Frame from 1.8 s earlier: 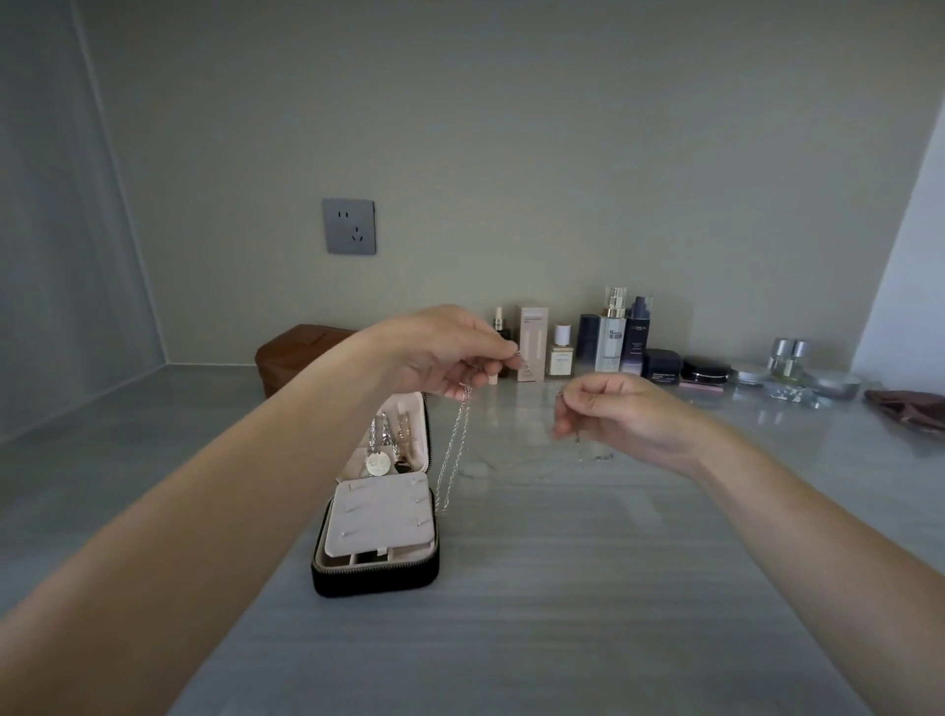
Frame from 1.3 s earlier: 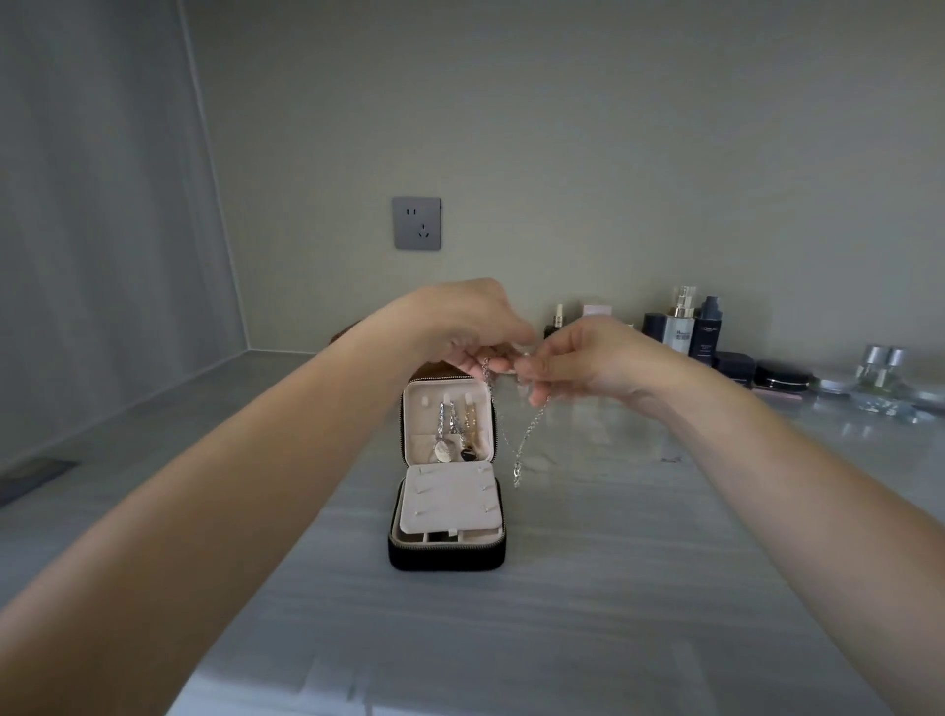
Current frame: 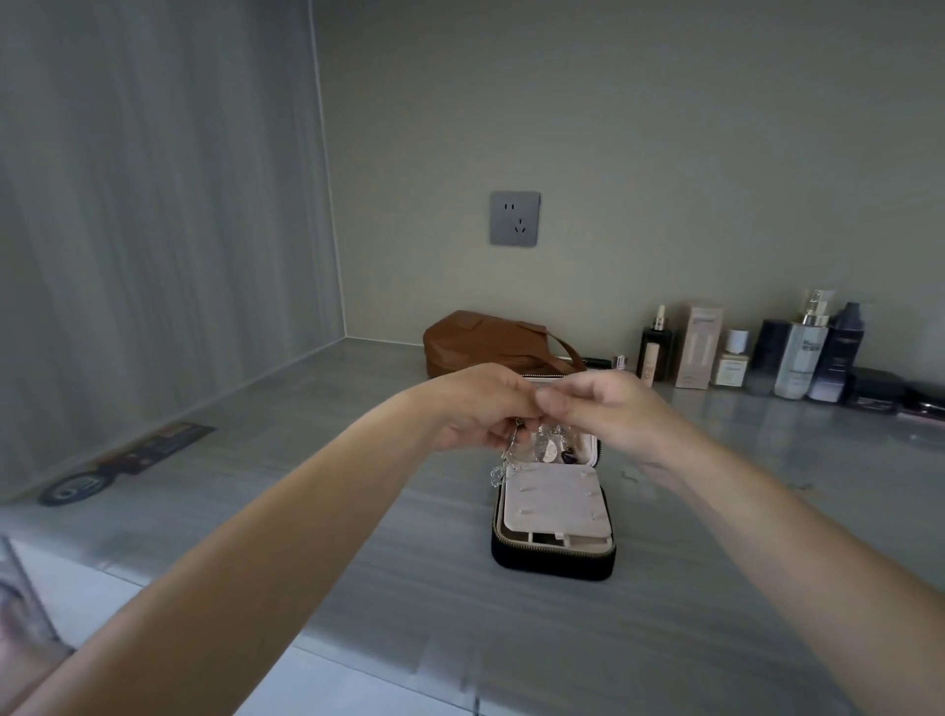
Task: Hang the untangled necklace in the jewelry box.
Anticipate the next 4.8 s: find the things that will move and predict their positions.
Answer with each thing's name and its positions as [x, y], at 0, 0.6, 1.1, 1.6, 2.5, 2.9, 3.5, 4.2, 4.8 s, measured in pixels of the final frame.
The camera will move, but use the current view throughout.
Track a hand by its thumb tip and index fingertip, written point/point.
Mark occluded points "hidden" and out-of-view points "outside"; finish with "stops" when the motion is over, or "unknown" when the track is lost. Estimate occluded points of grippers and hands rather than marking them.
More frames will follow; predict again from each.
silver link chain necklace: [509, 444] [528, 416] [528, 410] [529, 412] [526, 419] [523, 423] [521, 428] [524, 422] [527, 431]
left hand: [553, 407]/[551, 420] [532, 415]/[521, 426] [540, 401]/[503, 433] [529, 399]/[526, 417] [522, 395]/[515, 401] [519, 392]/[492, 386] [516, 392]/[493, 387] [538, 426]/[497, 397] [519, 399]/[485, 381]
right hand: [532, 403]/[525, 398] [538, 395]/[541, 399] [529, 375]/[531, 374] [525, 387]/[527, 383] [532, 388]/[541, 392] [527, 391]/[536, 396] [528, 405]/[541, 412] [603, 391]/[601, 409] [761, 483]/[761, 476]

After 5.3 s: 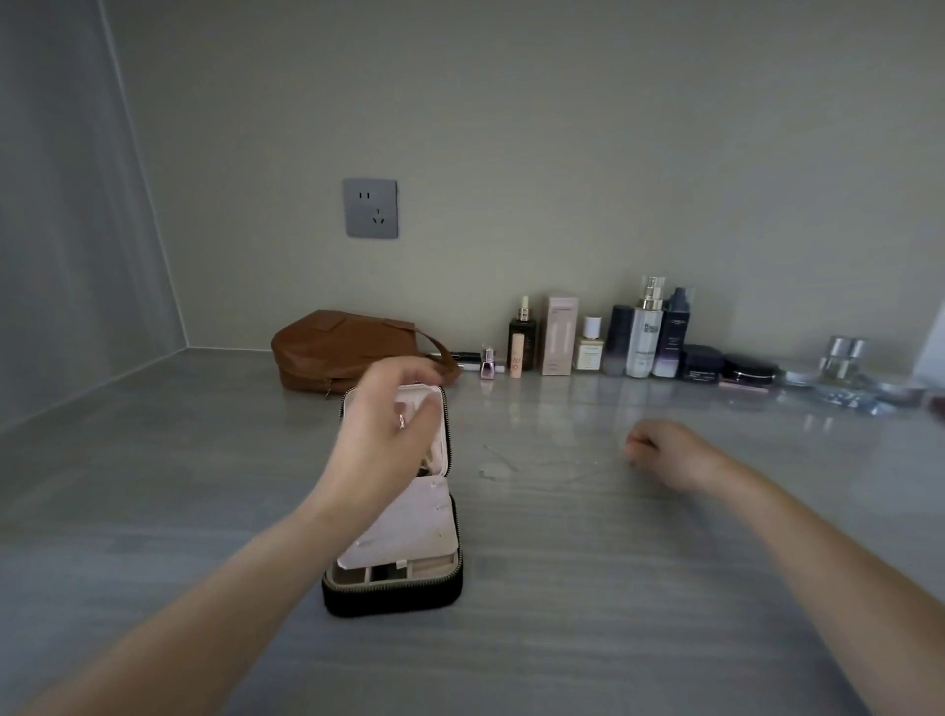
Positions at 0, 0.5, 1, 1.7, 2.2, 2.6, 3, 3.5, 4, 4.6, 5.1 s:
thin delicate chain necklace: [549, 481] [603, 447] [592, 426] [527, 416] [472, 430] [428, 392] [426, 395] [420, 398] [403, 406] [420, 412] [417, 425]
left hand: [432, 393]/[439, 371] [610, 386]/[633, 445] [572, 392]/[574, 427] [560, 385]/[540, 402] [499, 398]/[493, 405] [445, 359]/[446, 368] [418, 371]/[447, 410] [417, 394]/[419, 415] [410, 393]/[407, 409] [412, 401]/[403, 407] [405, 400]/[391, 418]
right hand: [627, 445]/[634, 459] [618, 416]/[623, 428] [621, 437]/[618, 441] [548, 412]/[552, 423] [471, 417]/[479, 408] [434, 401]/[442, 405] [427, 365]/[434, 364] [440, 391]/[448, 398] [413, 406]/[415, 404] [422, 397]/[420, 407] [433, 402]/[443, 414]

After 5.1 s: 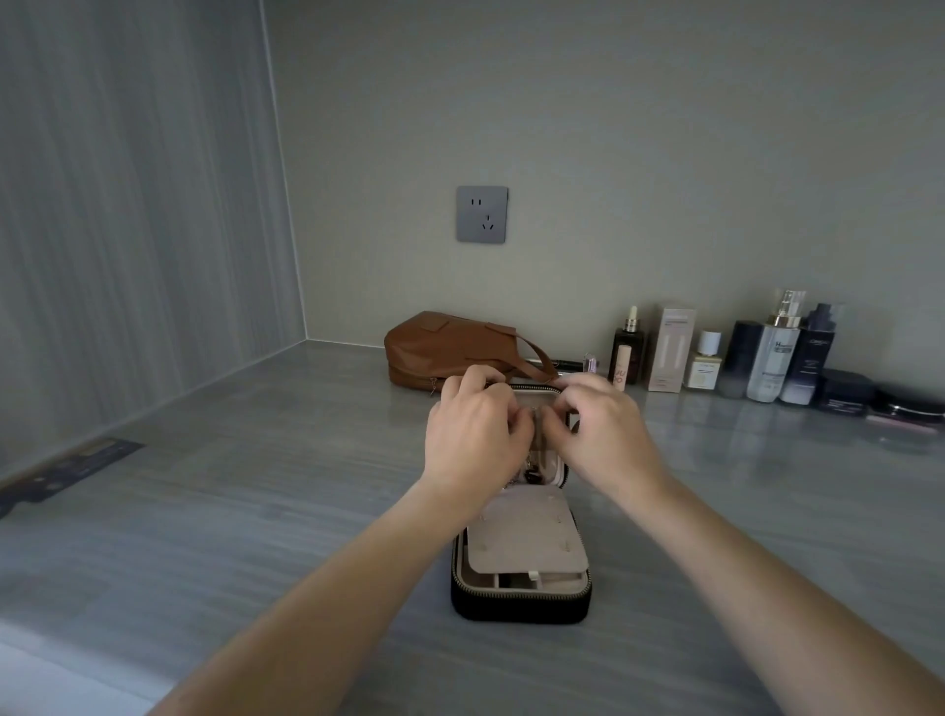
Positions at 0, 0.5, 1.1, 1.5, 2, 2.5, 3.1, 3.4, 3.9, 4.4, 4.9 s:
thin delicate chain necklace: [537, 431] [538, 432] [540, 439] [543, 444] stops
left hand: [522, 405]/[507, 422] [524, 411]/[504, 431] [529, 436]/[510, 447] [538, 437]/[532, 443] [525, 453]/[526, 442] [519, 444]/[522, 450] [460, 389]/[462, 379] [460, 398]/[477, 389] [519, 476]/[487, 374] [524, 472]/[485, 369] [528, 474]/[486, 370]
right hand: [548, 409]/[558, 423] [551, 405]/[570, 420] [541, 434]/[557, 440] [560, 418]/[574, 446] [554, 425]/[565, 419] [555, 422]/[562, 417] [563, 407]/[552, 399] [566, 395]/[558, 415] [572, 433]/[561, 449] [556, 474]/[549, 456] [562, 467]/[555, 458]

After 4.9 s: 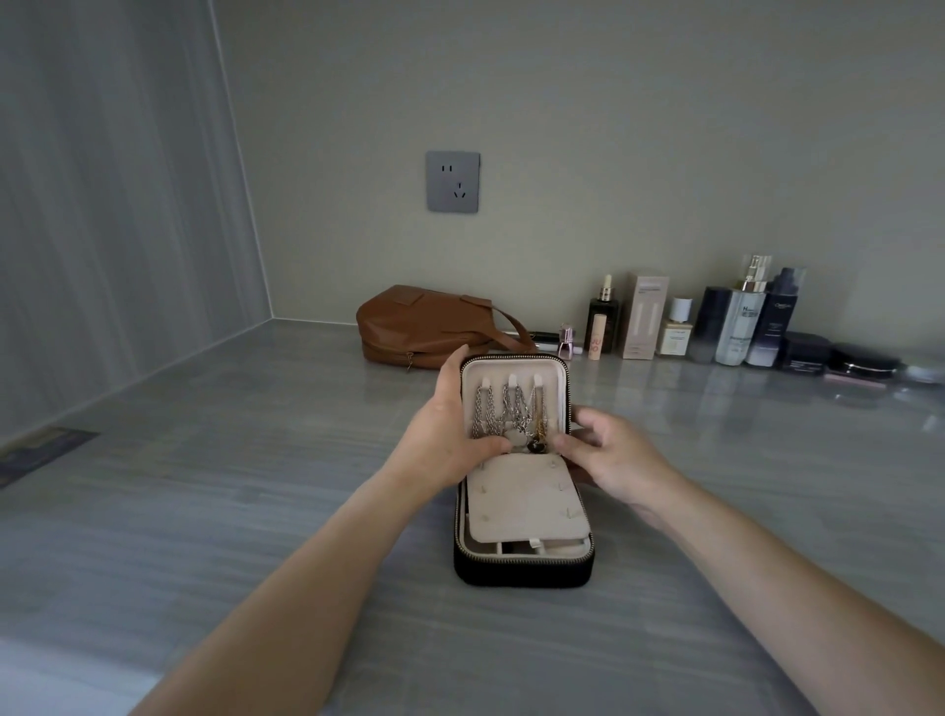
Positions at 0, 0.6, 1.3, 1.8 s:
left hand: [512, 442]/[465, 340] [525, 428]/[471, 347] [449, 366]/[494, 383] [468, 349]/[511, 443]
right hand: [545, 434]/[537, 426] [544, 430]/[538, 430] [589, 388]/[551, 415] [577, 361]/[533, 420]

